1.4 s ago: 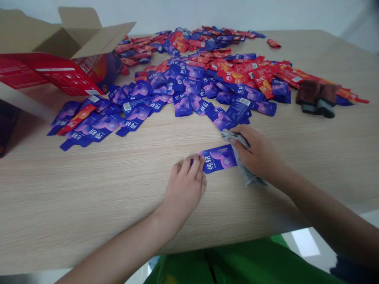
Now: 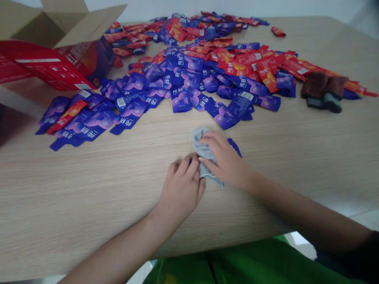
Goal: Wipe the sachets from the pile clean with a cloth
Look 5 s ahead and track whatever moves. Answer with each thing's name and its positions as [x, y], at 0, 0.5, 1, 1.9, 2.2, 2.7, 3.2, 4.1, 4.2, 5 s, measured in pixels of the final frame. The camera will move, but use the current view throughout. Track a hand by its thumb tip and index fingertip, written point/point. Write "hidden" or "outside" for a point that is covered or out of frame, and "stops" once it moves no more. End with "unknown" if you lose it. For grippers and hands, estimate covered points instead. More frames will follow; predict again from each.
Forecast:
grey cloth: [204, 154] [235, 155] [226, 153] [218, 146] [233, 149] [217, 151] [220, 156] [219, 155] [232, 152] [225, 148]
purple sachet: [216, 155] [218, 159] [217, 159] [212, 158] [219, 156] [211, 159] [211, 161] [211, 161] [217, 159] [216, 159]
right hand: [210, 154]/[203, 143] [234, 152]/[227, 144] [227, 157]/[222, 148] [223, 148]/[216, 141] [232, 148]/[227, 142] [219, 152]/[213, 147] [223, 151]/[217, 143] [224, 159]/[215, 146] [235, 154]/[227, 141] [228, 152]/[216, 142]

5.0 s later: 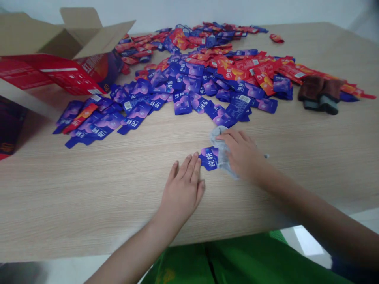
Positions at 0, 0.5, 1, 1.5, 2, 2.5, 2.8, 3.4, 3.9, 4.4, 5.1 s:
grey cloth: [221, 148] [231, 147] [212, 147] [199, 149] [227, 142] [237, 147] [241, 152] [246, 151] [214, 142] [237, 149] [238, 146]
purple sachet: [213, 158] [217, 156] [208, 159] [218, 156] [219, 156] [219, 155] [217, 155] [225, 154] [203, 156] [220, 155] [222, 154]
right hand: [224, 151]/[213, 141] [233, 149]/[225, 139] [215, 153]/[207, 143] [207, 152]/[199, 145] [229, 144]/[219, 134] [242, 146]/[232, 137] [241, 143]/[233, 135] [247, 147]/[240, 137] [222, 146]/[211, 133] [241, 150]/[233, 138] [243, 147]/[237, 136]

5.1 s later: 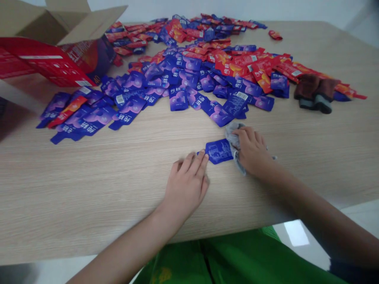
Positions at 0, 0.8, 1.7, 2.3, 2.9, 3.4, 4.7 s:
grey cloth: [235, 144] [241, 140] [210, 145] [203, 141] [212, 143] [228, 136] [135, 138]
purple sachet: [219, 151] [221, 151] [221, 150] [221, 149] [207, 153] [216, 150] [106, 130]
left hand: [206, 176]/[208, 157] [209, 177]/[208, 157] [209, 177]/[207, 158] [209, 177]/[206, 159] [207, 176]/[208, 156] [207, 175]/[208, 157] [115, 130]/[101, 125]
right hand: [239, 145]/[234, 134] [243, 142]/[237, 131] [213, 146]/[207, 139] [209, 144]/[203, 136] [220, 145]/[213, 136] [229, 139]/[226, 128] [134, 131]/[128, 121]

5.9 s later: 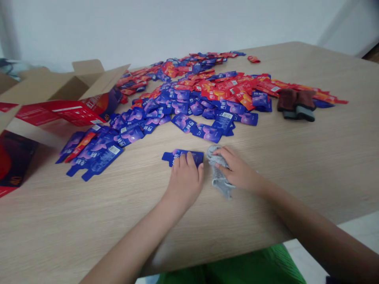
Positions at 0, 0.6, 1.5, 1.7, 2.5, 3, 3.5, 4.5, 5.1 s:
grey cloth: [218, 169] [230, 161] [209, 159] [184, 174] [186, 171] [217, 171] [203, 180] [195, 171] [202, 172]
purple sachet: [186, 157] [194, 172] [193, 178] [177, 184] [187, 185] [196, 177] [191, 180] stops
left hand: [199, 165]/[191, 156] [188, 193]/[186, 173] [192, 205]/[190, 183] [192, 206]/[189, 186] [192, 204]/[188, 183] [192, 203]/[188, 181] [191, 204]/[187, 182] [189, 212]/[183, 188] [190, 210]/[183, 186]
right hand: [218, 165]/[212, 157] [227, 153]/[224, 145] [209, 161]/[200, 153] [189, 174]/[182, 171] [194, 179]/[185, 177] [212, 166]/[209, 150] [201, 178]/[196, 170] [201, 178]/[190, 168] [207, 177]/[195, 168]

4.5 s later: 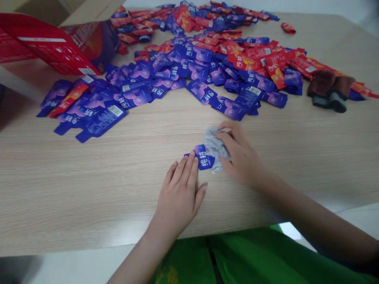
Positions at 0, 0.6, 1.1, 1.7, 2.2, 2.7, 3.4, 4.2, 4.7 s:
grey cloth: [216, 145] [223, 147] [239, 148] [236, 151] [218, 138] [223, 134] [229, 131] [222, 129] [233, 130]
purple sachet: [207, 156] [209, 155] [213, 153] [213, 153] [210, 144] [210, 140] [212, 139] stops
left hand: [203, 185]/[198, 161] [205, 184]/[198, 160] [205, 183]/[199, 158] [203, 181]/[199, 158] [205, 175]/[199, 151] [208, 171]/[199, 146] stops
right hand: [220, 153]/[210, 141] [228, 153]/[216, 142] [242, 152]/[231, 141] [241, 157]/[229, 144] [223, 145]/[213, 131] [226, 139]/[216, 131] [232, 136]/[224, 128] [223, 135]/[214, 128] [236, 137]/[226, 128]

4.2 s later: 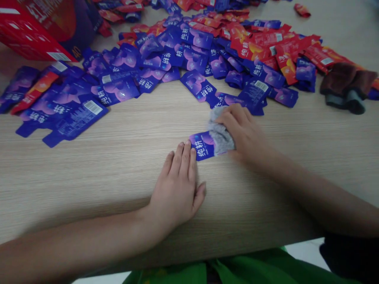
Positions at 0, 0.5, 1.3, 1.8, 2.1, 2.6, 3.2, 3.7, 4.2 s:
grey cloth: [221, 133] [234, 134] [201, 141] [215, 141] [232, 141] [217, 143] [226, 142] [220, 147] [206, 148]
purple sachet: [208, 144] [211, 142] [200, 157] [203, 145] [210, 144] stops
right hand: [222, 141]/[212, 132] [237, 143]/[226, 132] [210, 147]/[201, 140] [217, 147]/[208, 140] [234, 149]/[222, 139] [219, 149]/[210, 138] [226, 147]/[219, 136] [222, 153]/[213, 143] [211, 150]/[203, 143]

